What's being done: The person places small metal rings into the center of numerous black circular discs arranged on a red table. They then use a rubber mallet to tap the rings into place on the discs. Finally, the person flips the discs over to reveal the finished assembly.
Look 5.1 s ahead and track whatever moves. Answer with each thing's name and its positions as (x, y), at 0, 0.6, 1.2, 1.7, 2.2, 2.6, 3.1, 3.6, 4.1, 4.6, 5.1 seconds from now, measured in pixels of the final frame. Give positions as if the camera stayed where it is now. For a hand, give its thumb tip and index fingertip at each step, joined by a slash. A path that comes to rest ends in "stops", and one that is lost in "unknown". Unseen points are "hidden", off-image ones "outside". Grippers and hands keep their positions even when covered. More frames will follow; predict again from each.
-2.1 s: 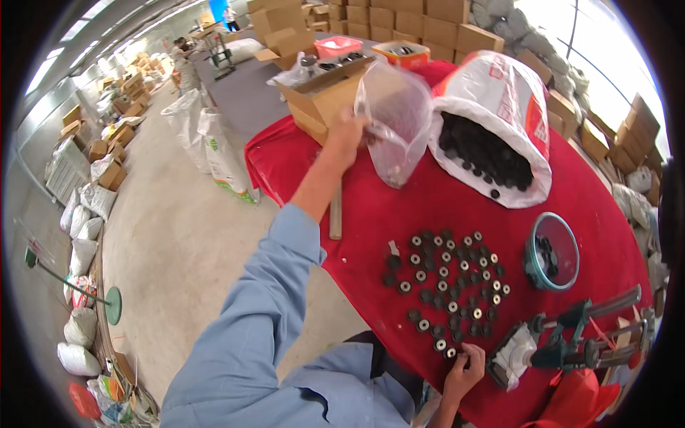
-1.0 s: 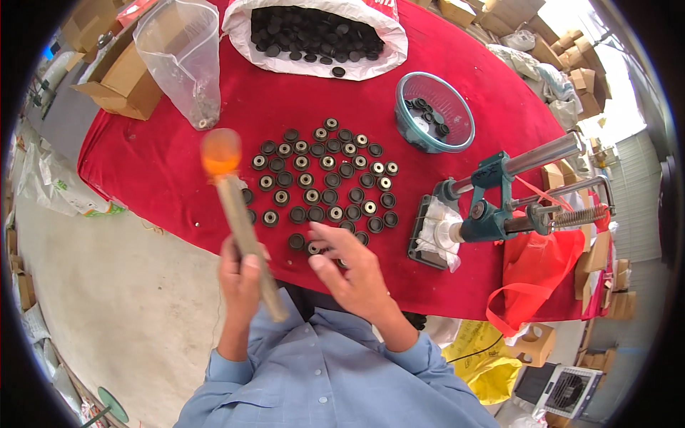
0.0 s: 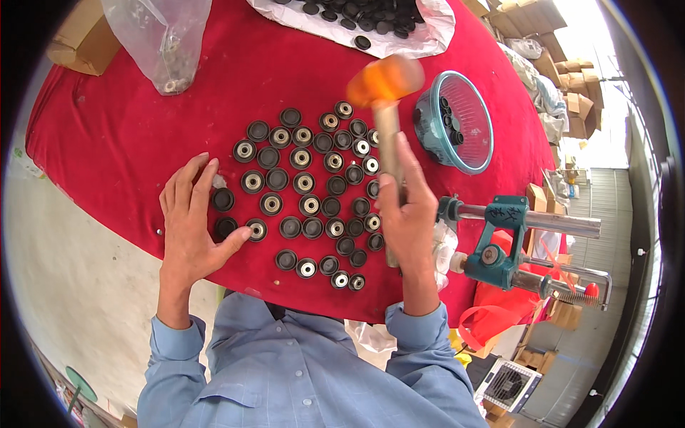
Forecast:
orange rubber mallet with wooden handle: (386, 128) (363, 137) (345, 150) (321, 148) (347, 169) (348, 191) (354, 209) (324, 214) (329, 202) (283, 163) (427, 224)
right hand: (379, 181)/(392, 139) (371, 195)/(380, 153) (356, 211)/(361, 165) (335, 210)/(334, 162) (357, 236)/(363, 191) (357, 259)/(363, 218) (361, 282)/(367, 243) (339, 283)/(339, 242) (330, 282)/(328, 240) (311, 228)/(307, 178) (407, 283)/(439, 239)

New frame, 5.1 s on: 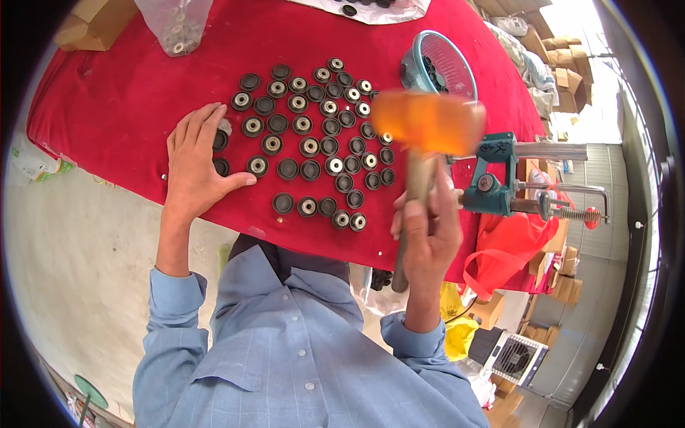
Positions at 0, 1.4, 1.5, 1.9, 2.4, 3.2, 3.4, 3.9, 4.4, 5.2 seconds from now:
orange rubber mallet with wooden handle: (422, 160) (410, 251) (390, 248) (409, 178) (438, 146) (405, 115) (395, 98) (390, 71) (373, 92) (95, 110)
left hand: (245, 179)/(224, 107) (307, 228)/(304, 201) (310, 226)/(308, 200) (330, 241)/(343, 222) (327, 237)/(341, 225) (327, 240)/(343, 227) (329, 239)/(342, 225) (328, 240)/(341, 224) (334, 237)/(340, 214) (102, 143)/(107, 148)
right hand: (409, 203)/(435, 160) (390, 287)/(405, 255) (386, 281)/(399, 249) (400, 217)/(413, 182) (424, 175)/(438, 146) (401, 153)/(411, 120) (399, 130)/(407, 100) (383, 118)/(388, 87) (368, 141)/(376, 101) (375, 213)/(386, 190)

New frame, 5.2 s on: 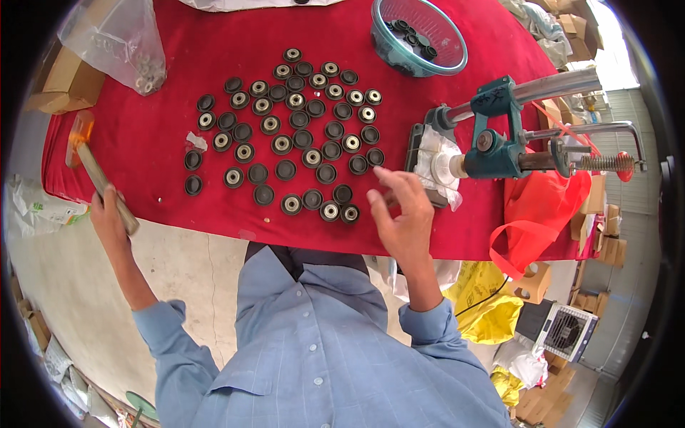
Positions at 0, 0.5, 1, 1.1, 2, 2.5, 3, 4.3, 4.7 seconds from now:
orange rubber mallet with wooden handle: (90, 163) (101, 142) stops
black disc with metal ring: (350, 214) (359, 194) (357, 197) (357, 197) (357, 197) hidden hidden hidden hidden
black round cap: (342, 194) (342, 194) (378, 185) (377, 192) (357, 197) (357, 199) hidden (359, 199) (359, 199)
black round cap: (312, 199) (312, 199) (311, 200) (306, 201) (288, 204) stops
black round cap: (326, 173) (326, 173) (326, 173) (326, 173) (326, 173) (326, 173) (326, 173) (339, 210) (329, 209)
left hand: (109, 184)/(115, 187) (153, 166)/(145, 159) (309, 206)/(310, 187) (306, 204)/(305, 187) (287, 216)/(291, 202) (289, 219)/(299, 203) (289, 222)/(302, 201) (254, 191)/(242, 173) (255, 192)/(245, 173)
right hand: (367, 197)/(372, 170) (349, 202)/(355, 176) (371, 192)/(377, 180) (374, 195)/(378, 183) (363, 223)/(358, 199) (362, 228)/(356, 203) (326, 184)/(334, 163) (336, 225)/(330, 209) (334, 226)/(326, 206)

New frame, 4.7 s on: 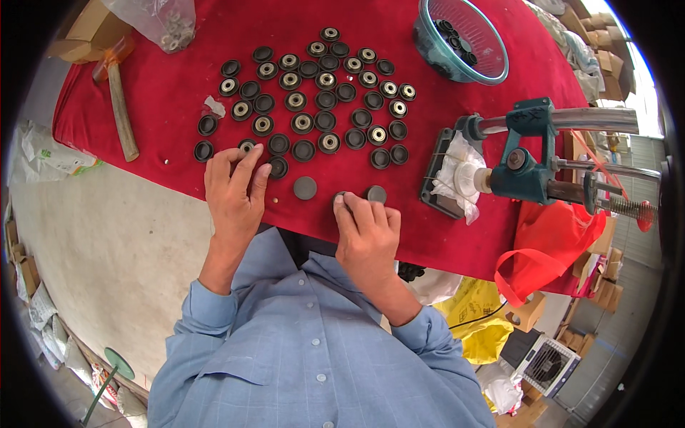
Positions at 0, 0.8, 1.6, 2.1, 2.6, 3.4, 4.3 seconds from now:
black round cap: (277, 168) (274, 171) (240, 145) (247, 148) (249, 153) stops
black round cap: (355, 139) (355, 139) (355, 137) (332, 139) (332, 143) hidden hidden
black round cap: (203, 151) (203, 151) (203, 151) (203, 151) (203, 151) (235, 131) (263, 129)
black round cap: (303, 151) (303, 151) (303, 151) (303, 151) (303, 151) hidden (300, 122)
left hand: (269, 169)/(261, 147) (284, 175)/(272, 159) (254, 158)/(254, 138) (253, 176)/(258, 148) (229, 165)/(227, 144) (240, 137)/(237, 117) (267, 153)/(267, 131)
right hand: (344, 219)/(340, 197) (333, 198)/(335, 171) (352, 140)/(357, 122) (335, 149)/(333, 137) (334, 175)/(331, 148) (279, 154)/(279, 132) (306, 129)/(304, 120)

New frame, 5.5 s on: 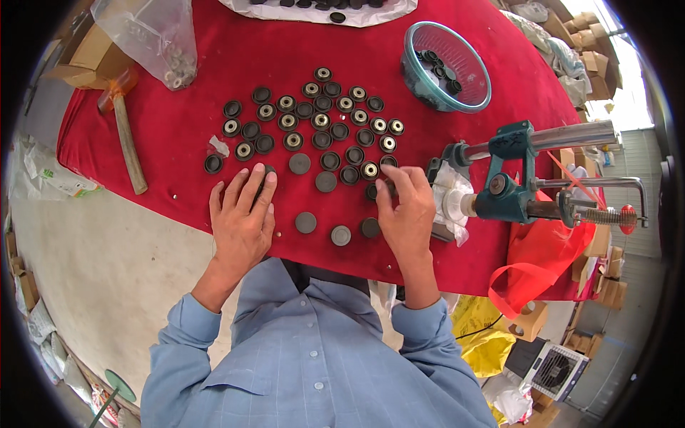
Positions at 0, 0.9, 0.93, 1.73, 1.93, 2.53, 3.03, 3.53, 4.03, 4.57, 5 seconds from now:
black round cap: (372, 192) (372, 192) (372, 192) (372, 192) (372, 192) (372, 192) (372, 192) (372, 192) (383, 192) (393, 193) (418, 137)
black round cap: (389, 187) (371, 162) (370, 163) (371, 177) stops
black round cap: (213, 164) (210, 165) (209, 165) (221, 153) (233, 150) (240, 149) stops
black round cap: (389, 163) (389, 163) (389, 163) (389, 163) (389, 163) (389, 163) (406, 145) (391, 139) stops
left hand: (266, 206)/(270, 174) (207, 162)/(204, 150) (206, 163)/(204, 151) (221, 164)/(220, 148) (233, 161)/(235, 145) (224, 173)/(245, 148) (221, 178)/(244, 150) (225, 182)/(244, 150) stops
right hand: (372, 187)/(379, 170) (373, 176)/(373, 165) (372, 177)/(373, 166) (376, 205)/(372, 184) (375, 209)/(371, 185) (399, 182)/(401, 159) (400, 151)/(403, 140) (395, 147)/(394, 136) (392, 165)/(388, 142) (388, 200)/(395, 184) (414, 145)/(417, 134)

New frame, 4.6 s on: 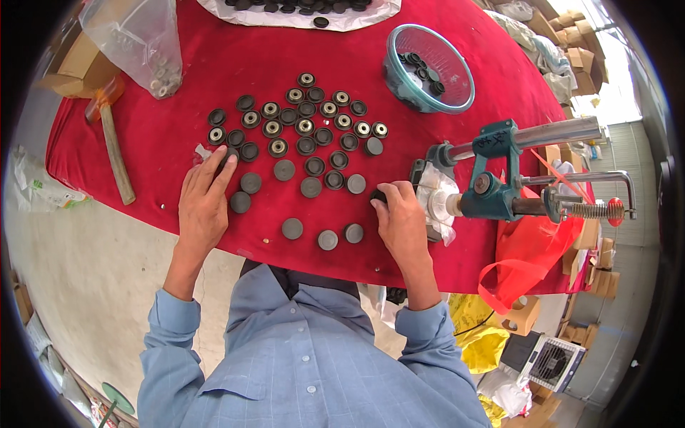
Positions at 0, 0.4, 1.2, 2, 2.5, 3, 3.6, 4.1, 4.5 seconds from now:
black round cap: (379, 197) (402, 140) (383, 127) stops
black round cap: (359, 108) (359, 108) (359, 108) (359, 108) (361, 108) (372, 126) (365, 127) stops
right hand: (374, 204)/(381, 188) (398, 148)/(402, 137) (394, 149)/(386, 124) (386, 139)/(384, 119) (360, 112)/(365, 97) (372, 125)/(372, 117) (374, 147)/(366, 129) (368, 144)/(364, 131) (336, 185)/(339, 167)

